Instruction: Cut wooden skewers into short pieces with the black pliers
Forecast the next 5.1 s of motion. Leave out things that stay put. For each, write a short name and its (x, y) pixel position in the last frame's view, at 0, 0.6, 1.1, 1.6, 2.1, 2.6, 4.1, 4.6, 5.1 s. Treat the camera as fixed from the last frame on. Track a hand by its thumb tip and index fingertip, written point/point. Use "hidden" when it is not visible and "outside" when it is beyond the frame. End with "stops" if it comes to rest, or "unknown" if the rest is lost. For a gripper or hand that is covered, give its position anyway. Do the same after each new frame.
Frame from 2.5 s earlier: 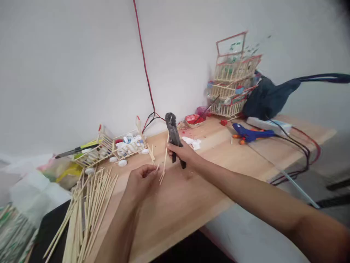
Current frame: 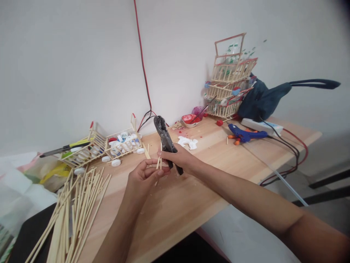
black pliers: (167, 143) (165, 146) (167, 145) (166, 146) (163, 147) (167, 148) (166, 149) (165, 149) (163, 149)
left hand: (166, 169)/(160, 163) (163, 170)/(165, 170) (161, 169)/(166, 168) (163, 172)/(165, 171) (162, 169)/(162, 169) (164, 174)/(165, 170) (166, 174)/(168, 178) (160, 167)/(166, 173) (162, 167)/(164, 177)
right hand: (158, 154)/(161, 156) (156, 158)/(159, 158) (157, 156)/(161, 155) (156, 157)/(161, 159) (154, 162)/(158, 158) (157, 159)/(160, 158) (156, 163)/(161, 161) stops

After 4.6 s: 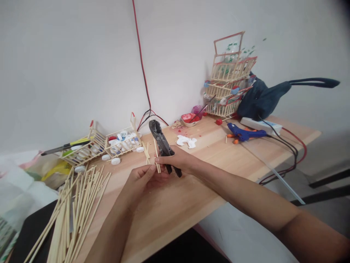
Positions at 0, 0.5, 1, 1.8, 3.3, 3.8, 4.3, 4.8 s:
black pliers: (164, 147) (162, 148) (165, 149) (173, 160) (174, 161) (175, 158) (174, 161) (173, 163)
long wooden skewer: (156, 155) (156, 153) (140, 134) (153, 139) (154, 142) (155, 142) (156, 143) (156, 145)
short wooden skewer piece: (157, 167) (155, 164) (140, 155) (149, 162) (152, 163) (152, 163) (152, 164) hidden
left hand: (158, 165)/(164, 171) (160, 165)/(162, 175) (144, 161)/(147, 168) (154, 166)/(155, 175) (155, 168)/(157, 181) (155, 168)/(156, 182) (154, 168)/(154, 180) (153, 170)/(153, 179)
right hand: (154, 162)/(158, 159) (154, 162)/(158, 160) (160, 159)/(166, 159) (168, 172)/(178, 174) (166, 173)/(181, 174) (168, 170)/(181, 172) (167, 173)/(185, 173) (165, 175)/(185, 174)

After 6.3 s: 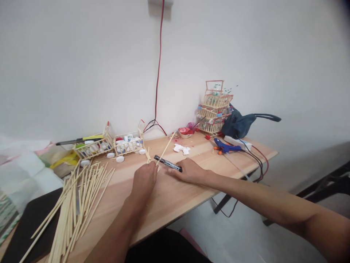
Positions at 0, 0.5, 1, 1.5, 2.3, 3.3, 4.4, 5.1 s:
black pliers: (171, 166) (171, 165) (173, 167) (173, 167) (174, 167) (175, 144) (180, 138) (183, 136)
long wooden skewer: (166, 148) (166, 149) (167, 151) (168, 151) (166, 152) (172, 152) (176, 150) (178, 144)
left hand: (156, 166)/(155, 170) (156, 167)/(155, 171) (159, 169)/(157, 173) (160, 169)/(158, 174) (160, 170)/(158, 175) (154, 166)/(151, 176) (167, 154)/(160, 158) (171, 159)/(169, 159)
right hand: (168, 170)/(179, 175) (168, 170)/(180, 176) (170, 172)/(181, 177) (170, 173)/(183, 176) (172, 174)/(185, 177) (170, 141)/(173, 153) (176, 133)/(175, 143) (180, 130)/(177, 140)

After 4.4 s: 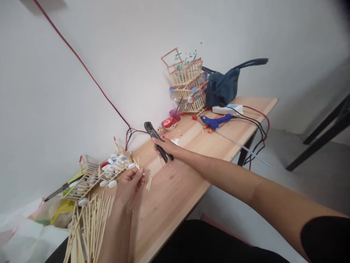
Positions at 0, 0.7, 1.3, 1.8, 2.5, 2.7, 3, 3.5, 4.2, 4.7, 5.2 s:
black pliers: (158, 141) (161, 136) (152, 146) (150, 148) (149, 150) (152, 148) (154, 146) stops
long wooden skewer: (159, 155) (160, 147) (151, 157) (149, 155) (150, 160) (151, 160) (151, 156) (152, 154) (152, 152) (153, 154) (153, 156)
short wooden skewer piece: (143, 172) (149, 166) (153, 162) (152, 162) (153, 166) (154, 166) (153, 162) stops
left hand: (145, 170)/(142, 174) (160, 164)/(157, 167) (155, 160)/(155, 166) (158, 161)/(159, 169) (157, 164)/(157, 173) (155, 163)/(157, 172) (156, 167)/(158, 168) (155, 163)/(158, 167) (157, 163)/(159, 170) (150, 160)/(155, 163) (158, 164)/(160, 165)
right hand: (151, 138)/(156, 148) (155, 132)/(157, 143) (149, 156)/(153, 159) (147, 157)/(154, 160) (148, 162)/(153, 161) (149, 160)/(155, 161) (149, 156)/(155, 159) stops

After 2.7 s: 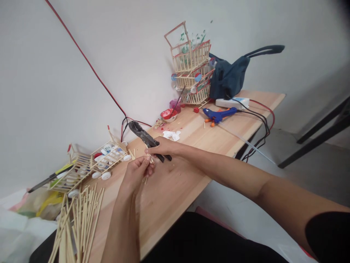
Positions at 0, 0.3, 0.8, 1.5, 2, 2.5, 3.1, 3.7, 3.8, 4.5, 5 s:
long wooden skewer: (148, 153) (148, 149) (149, 146) (149, 144) (150, 146) (150, 148) (150, 147) (150, 149) (149, 150) (148, 151) (133, 142)
short wooden skewer piece: (150, 159) (149, 154) (150, 151) (151, 151) (151, 152) (150, 153) (150, 153) (151, 154) (151, 154) (149, 156) (134, 151)
left hand: (152, 156)/(154, 165) (153, 160)/(156, 161) (152, 156)/(155, 161) (154, 156)/(157, 163) (147, 153)/(153, 156) (156, 157)/(157, 158) (156, 157)/(157, 157) (149, 153)/(155, 157) (151, 154)/(155, 158) (153, 155)/(154, 158) (140, 154)/(142, 158)
right hand: (146, 152)/(152, 154) (145, 148)/(152, 152) (147, 146)/(152, 149) (145, 145)/(152, 148) (147, 145)/(153, 149) (146, 146)/(151, 150) (146, 146)/(152, 151) (146, 147)/(151, 150) (146, 148)/(151, 151) (146, 149)/(151, 151) (143, 145)/(152, 147)

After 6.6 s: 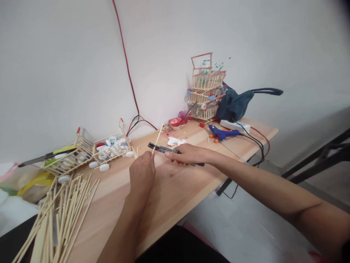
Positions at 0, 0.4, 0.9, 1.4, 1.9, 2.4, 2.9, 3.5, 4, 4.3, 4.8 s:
black pliers: (171, 153) (171, 153) (171, 153) (171, 155) (169, 157) (170, 159) (167, 160) (171, 162) (176, 145) (175, 138) (181, 127)
long wooden skewer: (157, 140) (158, 140) (160, 139) (162, 142) (162, 145) (162, 146) (162, 147) (171, 152) (180, 156) stops
left hand: (152, 156)/(152, 160) (151, 157)/(151, 160) (148, 160)/(152, 162) (150, 162)/(153, 162) (152, 165)/(153, 166) (152, 166)/(155, 166) (151, 165)/(154, 166) (156, 167)/(157, 168) (139, 167)/(139, 173) (139, 172)/(139, 179) (158, 159)/(156, 165)
right hand: (164, 155)/(175, 163) (164, 156)/(176, 164) (165, 157)/(180, 163) (166, 158)/(180, 165) (166, 162)/(181, 167) (166, 164)/(183, 168) (163, 164)/(181, 169) (166, 167)/(184, 171) (172, 144)/(184, 158) (171, 130)/(174, 146) (184, 119)/(175, 132)

